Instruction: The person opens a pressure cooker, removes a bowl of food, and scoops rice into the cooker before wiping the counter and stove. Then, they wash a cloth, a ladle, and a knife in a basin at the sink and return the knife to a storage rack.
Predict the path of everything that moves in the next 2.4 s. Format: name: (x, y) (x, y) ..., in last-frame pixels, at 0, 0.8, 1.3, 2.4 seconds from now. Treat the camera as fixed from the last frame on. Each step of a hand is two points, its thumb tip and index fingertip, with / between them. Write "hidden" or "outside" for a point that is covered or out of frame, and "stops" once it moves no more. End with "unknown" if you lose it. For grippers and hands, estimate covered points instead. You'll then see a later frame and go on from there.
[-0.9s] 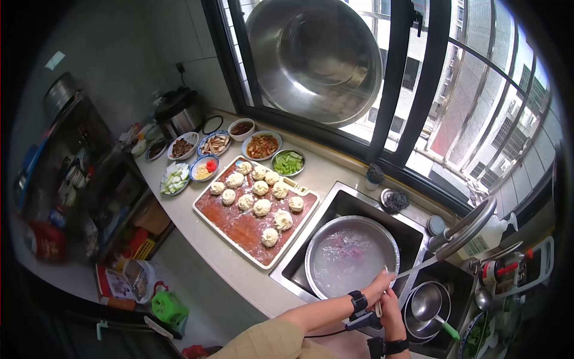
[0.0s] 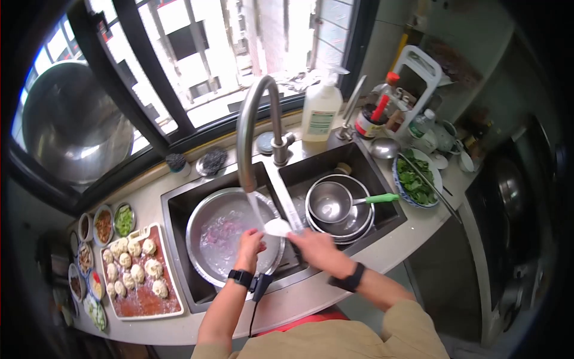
white rice paddle: (280, 228) (314, 237) (255, 241) hidden
left hand: (262, 234)/(259, 230) (256, 231)/(259, 234) (262, 244)/(262, 241) unknown
right hand: (304, 244)/(292, 236) (339, 246)/(333, 233) (300, 144)/(297, 139) unknown

